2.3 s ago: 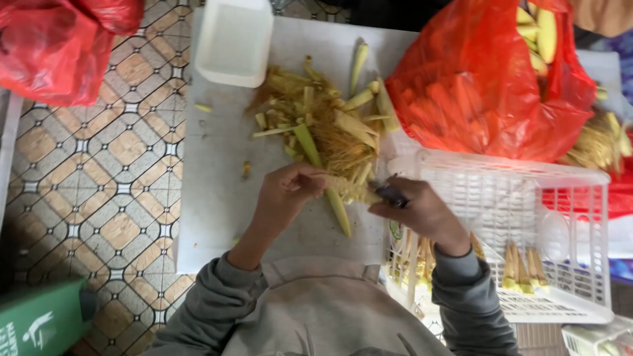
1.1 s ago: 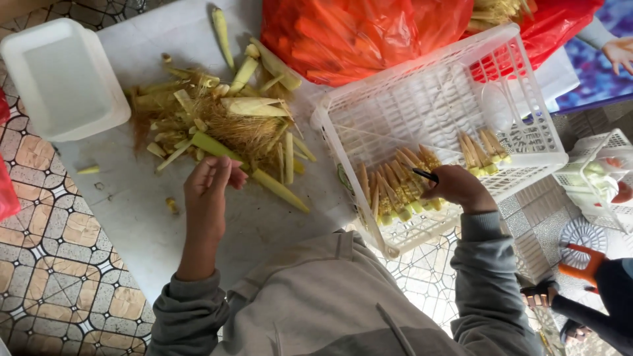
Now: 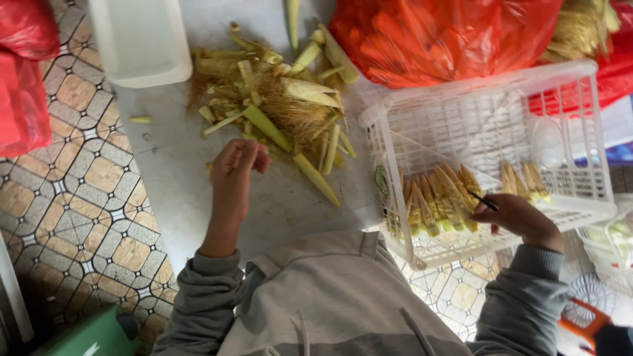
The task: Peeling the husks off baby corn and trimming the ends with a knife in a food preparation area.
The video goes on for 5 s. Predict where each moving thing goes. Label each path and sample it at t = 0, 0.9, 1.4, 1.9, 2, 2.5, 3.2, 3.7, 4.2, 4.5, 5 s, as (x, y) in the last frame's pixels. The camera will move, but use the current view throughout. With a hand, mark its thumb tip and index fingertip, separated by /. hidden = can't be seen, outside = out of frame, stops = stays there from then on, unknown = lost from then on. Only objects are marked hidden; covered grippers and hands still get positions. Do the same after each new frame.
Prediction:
black utility knife: (485, 202) (349, 188) (346, 183) (319, 156) (322, 173) (338, 188) (344, 182) (339, 183) (341, 182) (340, 181) (374, 148)
baby corn in husk: (293, 22) (293, 22) (293, 22) (293, 22) (293, 22) (293, 22) (293, 22) (293, 22) (282, 4) (281, 10) (285, 12)
green husk piece: (267, 128) (271, 124) (221, 111) (246, 106) hidden hidden hidden hidden hidden hidden (251, 118)
pale yellow husk cone: (315, 179) (311, 177) (317, 170) (270, 127) stops
left hand: (253, 144)/(264, 153) (264, 109)/(246, 104) (226, 109)/(214, 99) (244, 94)/(214, 77) (256, 89)/(230, 73) (305, 79)/(296, 78) (299, 114)/(296, 119) (347, 68)/(355, 58) (294, 22)/outside (308, 25)/(311, 2) (342, 155)/(353, 148)
right hand: (471, 219)/(474, 220) (329, 198)/(338, 190) (332, 193)/(341, 189) (300, 163)/(306, 144) (306, 177)/(308, 166) (323, 193)/(322, 193) (330, 186)/(329, 186) (326, 187)/(325, 187) (327, 186)/(330, 191) (329, 185)/(329, 183) (377, 127)/(369, 109)

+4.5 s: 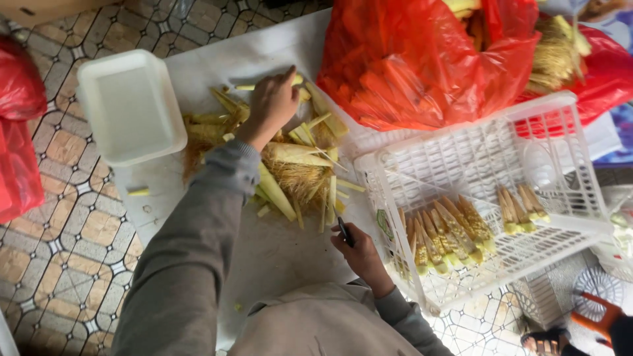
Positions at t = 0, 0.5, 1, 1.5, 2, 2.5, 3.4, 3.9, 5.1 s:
black utility knife: (344, 231) (376, 218) (298, 186) (252, 220) (175, 206) (159, 246) (269, 222) (255, 250) (264, 283)
baby corn in husk: (269, 83) (276, 100) (276, 100) (276, 66) (163, 204) (142, 271) (216, 300) (178, 297) outside
left hand: (295, 85)/(295, 64) (346, 227)/(354, 212) (314, 210)/(307, 225) (275, 235)/(273, 252) (198, 219)/(232, 196) (179, 279)/(212, 245) (249, 303)/(233, 240) (199, 295)/(212, 263) (176, 354)/(200, 281)
right hand: (333, 237)/(333, 234) (379, 212)/(367, 181) (349, 120)/(345, 106) (296, 86)/(305, 73) (231, 211)/(216, 202) (214, 308)/(194, 286) (246, 244)/(247, 230) (251, 272)/(252, 273) (287, 277)/(269, 274)

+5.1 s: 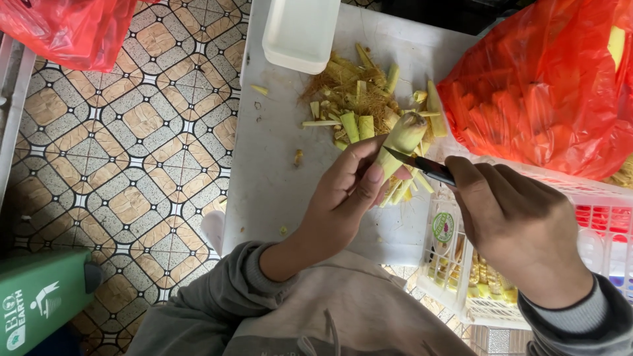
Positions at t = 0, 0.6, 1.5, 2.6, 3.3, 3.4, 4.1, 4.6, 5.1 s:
black utility knife: (435, 170) (432, 177) (430, 177) (433, 187) (446, 206) (447, 208) (462, 234) (468, 238) (471, 237)
baby corn in husk: (399, 146) (400, 148) (398, 153) (399, 156) (398, 173) (400, 176) (411, 200) (412, 205) (404, 206)
left hand: (376, 172)/(395, 138) (380, 176)/(398, 139) (390, 181)/(401, 144) (382, 177)/(403, 160) (390, 201)/(404, 168) (388, 201)/(404, 176) (387, 217)/(416, 222) (390, 231)/(397, 207) (410, 251)/(402, 201)
right hand: (461, 174)/(456, 159) (458, 177)/(455, 165) (464, 178)/(457, 170) (485, 194)/(457, 176) (475, 203)/(471, 187) (486, 202)/(472, 192) (493, 220)/(483, 211) (497, 230)/(490, 211) (506, 228)/(494, 211)

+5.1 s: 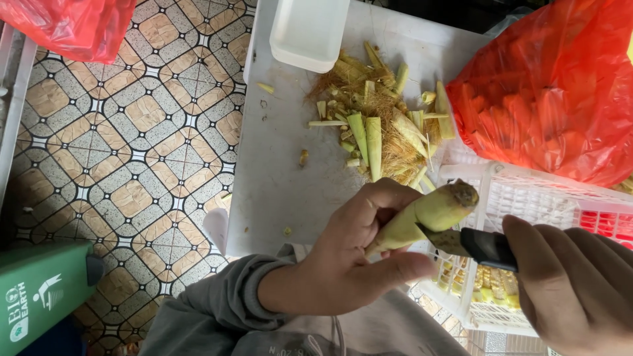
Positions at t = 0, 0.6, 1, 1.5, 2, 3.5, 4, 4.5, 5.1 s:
black utility knife: (489, 248) (492, 257) (494, 271) (492, 273) (493, 279) (495, 294) (501, 290) (507, 286) (459, 165)
baby corn in husk: (423, 218) (427, 227) (437, 232) (430, 231) (440, 235) (441, 247) (444, 248) (448, 249) (331, 147)
left hand: (431, 266)/(421, 212) (431, 271)/(435, 222) (416, 258)/(443, 228) (408, 255)/(401, 229) (416, 260)/(417, 222) (422, 271)/(439, 249) (411, 265)/(447, 251) (410, 254)/(457, 253) (309, 140)/(358, 134)
right hand: (527, 242)/(514, 223) (516, 240)/(517, 230) (540, 258)/(518, 239) (528, 282)/(521, 238) (502, 326)/(526, 243) (514, 314)/(537, 253) unknown

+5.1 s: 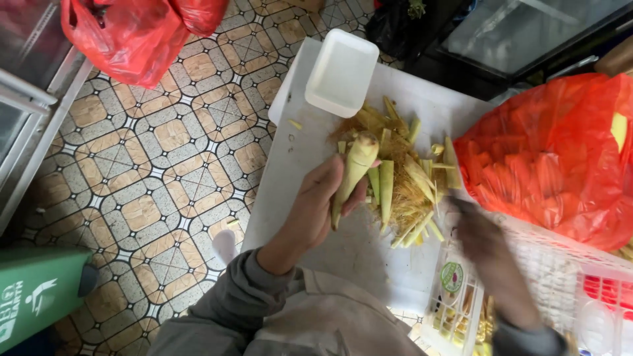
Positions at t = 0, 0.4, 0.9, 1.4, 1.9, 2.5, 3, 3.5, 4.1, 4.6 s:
black utility knife: (461, 206) (439, 186) (484, 175) (426, 180) (422, 198) (412, 192) (411, 198) (407, 203) (425, 208) (422, 201)
baby corn in husk: (354, 171) (378, 188) (386, 210) (385, 177) (400, 171) (398, 173) (400, 169) (398, 166) (402, 162) (409, 164)
left hand: (338, 162)/(377, 163) (372, 198)/(378, 187) (369, 196)/(399, 203) (375, 170)/(381, 160) (395, 167)/(407, 138) (393, 169)/(401, 144) (395, 160)/(409, 140) (394, 157)/(406, 138) (394, 153)/(410, 130) (403, 160)/(420, 137)
right hand: (463, 231)/(463, 247) (402, 189)/(402, 164) (439, 166)/(430, 179) (421, 192)/(419, 193) (421, 217)/(421, 203) (404, 221)/(414, 200) (406, 224)/(414, 206) (402, 233)/(409, 219) (421, 239)/(427, 220) (419, 229)/(425, 208)

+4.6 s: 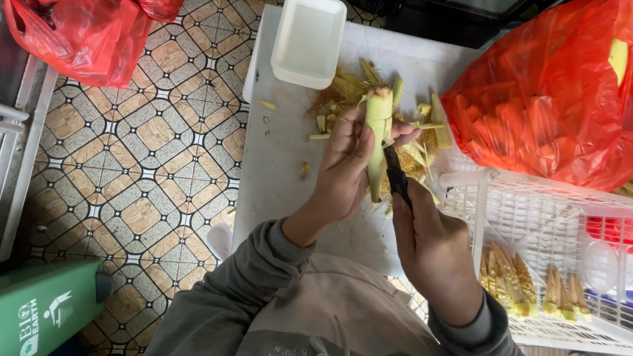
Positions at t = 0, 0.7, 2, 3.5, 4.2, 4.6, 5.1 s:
black utility knife: (396, 176) (391, 188) (387, 200) (372, 235) stops
baby corn in husk: (377, 138) (377, 141) (376, 137) (392, 126) (391, 129) (396, 138) (398, 154)
left hand: (369, 135)/(385, 106) (370, 135)/(387, 114) (370, 130)/(383, 103) (377, 123)/(386, 97) (394, 133)/(389, 112) (389, 130)/(393, 95) (383, 135)/(399, 91)
right hand: (398, 205)/(402, 182) (395, 217)/(397, 203) (391, 227)/(392, 207) (403, 160)/(403, 174) (400, 147)/(410, 149) (390, 156)/(392, 140) (405, 156)/(400, 149)

